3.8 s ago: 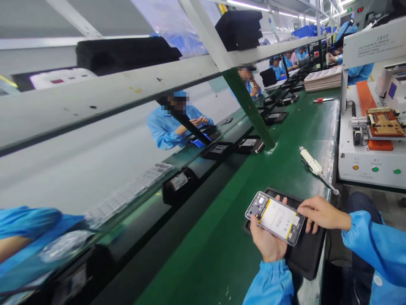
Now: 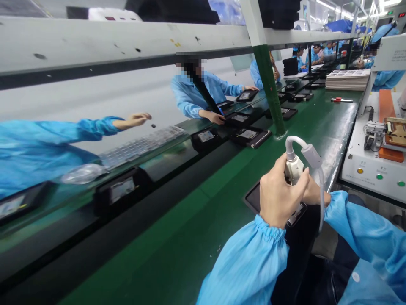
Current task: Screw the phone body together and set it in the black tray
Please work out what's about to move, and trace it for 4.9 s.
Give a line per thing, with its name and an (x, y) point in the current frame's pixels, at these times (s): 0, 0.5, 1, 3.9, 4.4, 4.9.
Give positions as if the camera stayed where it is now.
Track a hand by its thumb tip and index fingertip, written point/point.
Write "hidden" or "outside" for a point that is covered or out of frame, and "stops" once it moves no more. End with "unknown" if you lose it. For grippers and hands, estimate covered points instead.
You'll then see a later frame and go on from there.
white electric screwdriver: (294, 169) (304, 174) (299, 179) hidden (322, 151) (322, 151)
left hand: (303, 171)/(294, 153) (307, 179)/(300, 160) (295, 183)/(288, 165) unknown

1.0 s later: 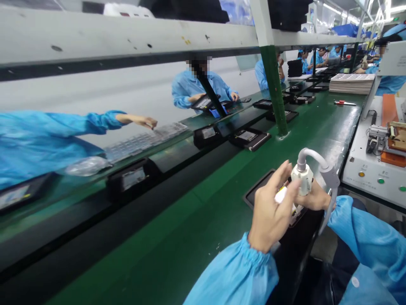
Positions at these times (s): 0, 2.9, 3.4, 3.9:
white electric screwdriver: (301, 180) hidden (325, 153) (325, 153)

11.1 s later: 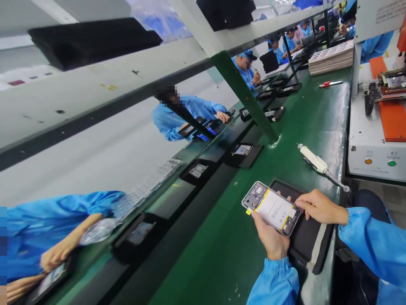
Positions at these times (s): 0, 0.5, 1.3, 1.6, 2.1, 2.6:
left hand: (253, 211)/(267, 193) (249, 216)/(275, 197) stops
right hand: (297, 203)/(297, 214) (294, 206)/(300, 217) (293, 221)/(298, 221) (293, 218)/(293, 221) (286, 206)/(290, 218) (286, 219)/(287, 220)

